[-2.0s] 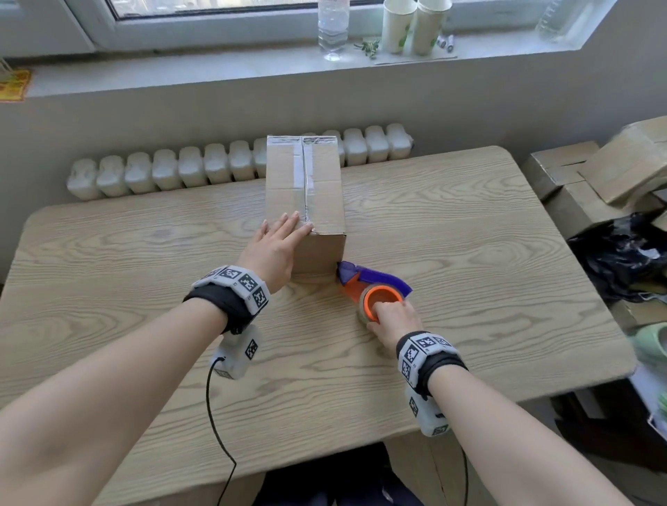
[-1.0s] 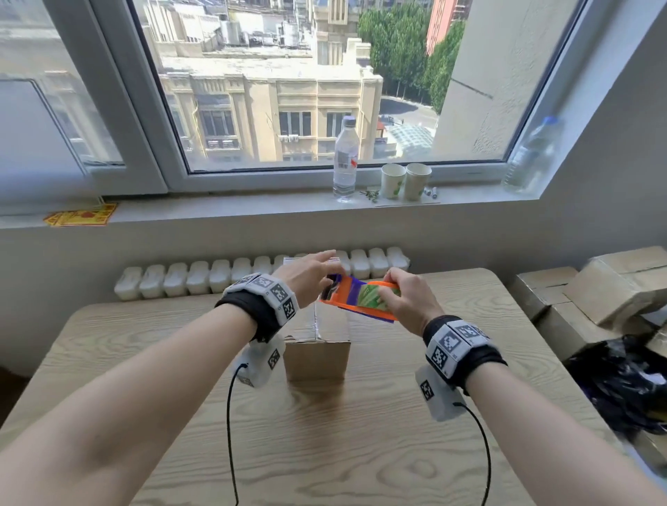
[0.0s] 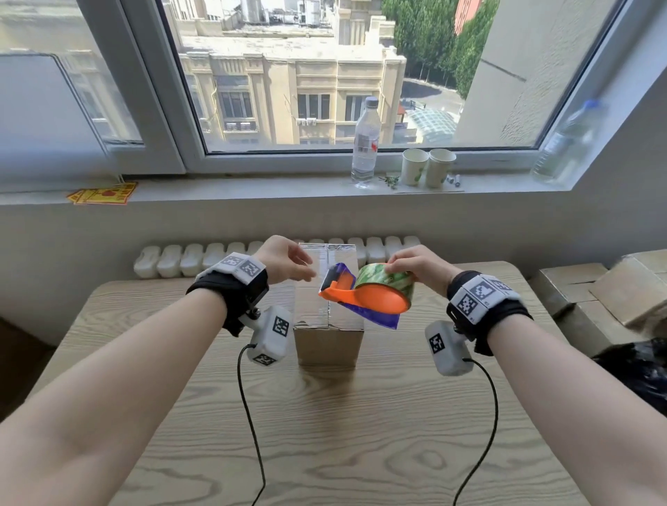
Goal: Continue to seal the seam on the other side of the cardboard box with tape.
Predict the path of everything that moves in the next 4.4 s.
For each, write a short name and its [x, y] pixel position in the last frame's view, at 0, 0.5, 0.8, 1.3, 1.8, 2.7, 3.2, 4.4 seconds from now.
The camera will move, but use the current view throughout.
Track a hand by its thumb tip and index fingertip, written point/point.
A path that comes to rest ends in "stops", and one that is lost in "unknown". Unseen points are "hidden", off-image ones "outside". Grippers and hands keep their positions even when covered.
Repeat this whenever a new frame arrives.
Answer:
brown cardboard box: [327, 308] [327, 308] [327, 308] [327, 308] [327, 308] [338, 287] [347, 282] [350, 284]
orange and blue tape dispenser: [368, 294] [406, 299] [421, 311] [406, 338] [401, 339] [398, 338] [433, 349] [450, 352]
left hand: [311, 273]/[307, 266] [304, 271]/[301, 274] [294, 283]/[292, 286] [281, 323]/[280, 326] [295, 318]/[282, 331] [357, 341]/[364, 309] [362, 347]/[368, 312] [360, 349]/[372, 311]
right hand: [384, 271]/[388, 278] [388, 274]/[417, 283] [408, 284]/[425, 293] [378, 312]/[399, 321] [378, 315]/[399, 321] [389, 306]/[395, 319] [408, 324]/[435, 330] [434, 322]/[464, 335]

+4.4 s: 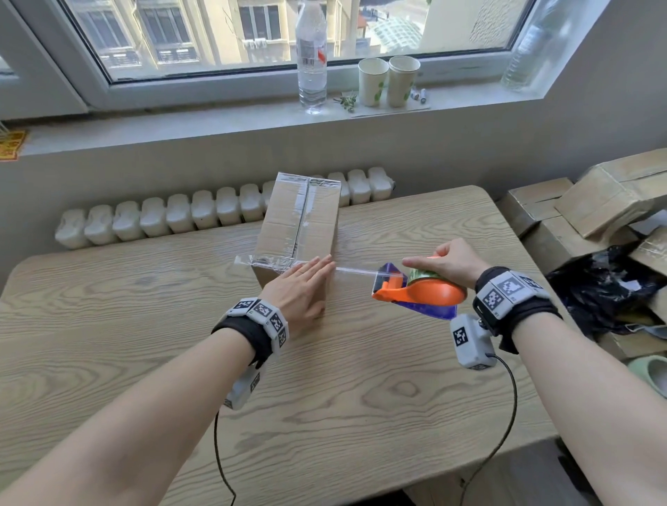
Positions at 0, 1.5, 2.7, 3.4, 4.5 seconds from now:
orange and blue tape dispenser: [419, 290] [389, 280] [357, 310] [361, 333] [352, 338]
left hand: [326, 298]/[335, 256] [324, 304]/[340, 256] [275, 285]/[254, 252] [261, 270]/[256, 255] [267, 275]/[263, 259]
right hand: [401, 261]/[434, 270] [394, 268]/[426, 273] [355, 313]/[387, 324] [357, 360]/[373, 353] [322, 272]/[328, 261]

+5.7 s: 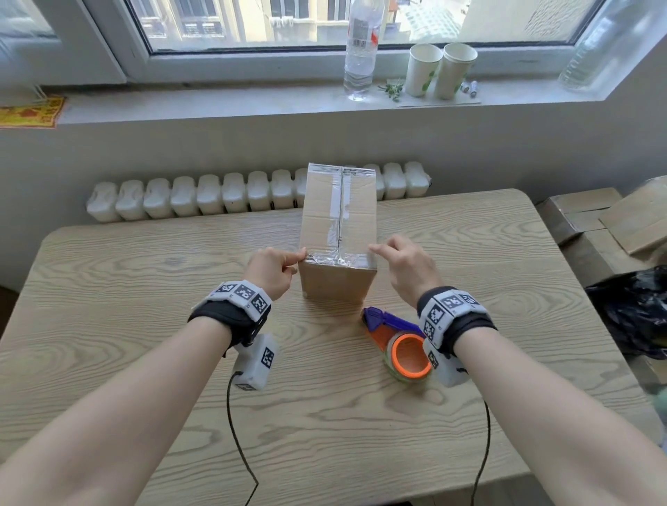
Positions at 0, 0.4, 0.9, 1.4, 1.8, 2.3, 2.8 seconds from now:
brown cardboard box: [340, 230] [339, 231] [326, 239] [319, 231] [315, 237] [317, 243] [323, 245]
left hand: [290, 268]/[304, 253] [308, 259]/[305, 255] [327, 296]/[317, 289] [320, 294]/[330, 236] [309, 283]/[331, 234] [279, 259]/[284, 209] [264, 254]/[252, 225]
right hand: [391, 262]/[372, 245] [370, 272]/[367, 252] [386, 266]/[373, 243] [312, 297]/[335, 246] [339, 289]/[342, 239] [340, 283]/[341, 237] [369, 267]/[371, 237]

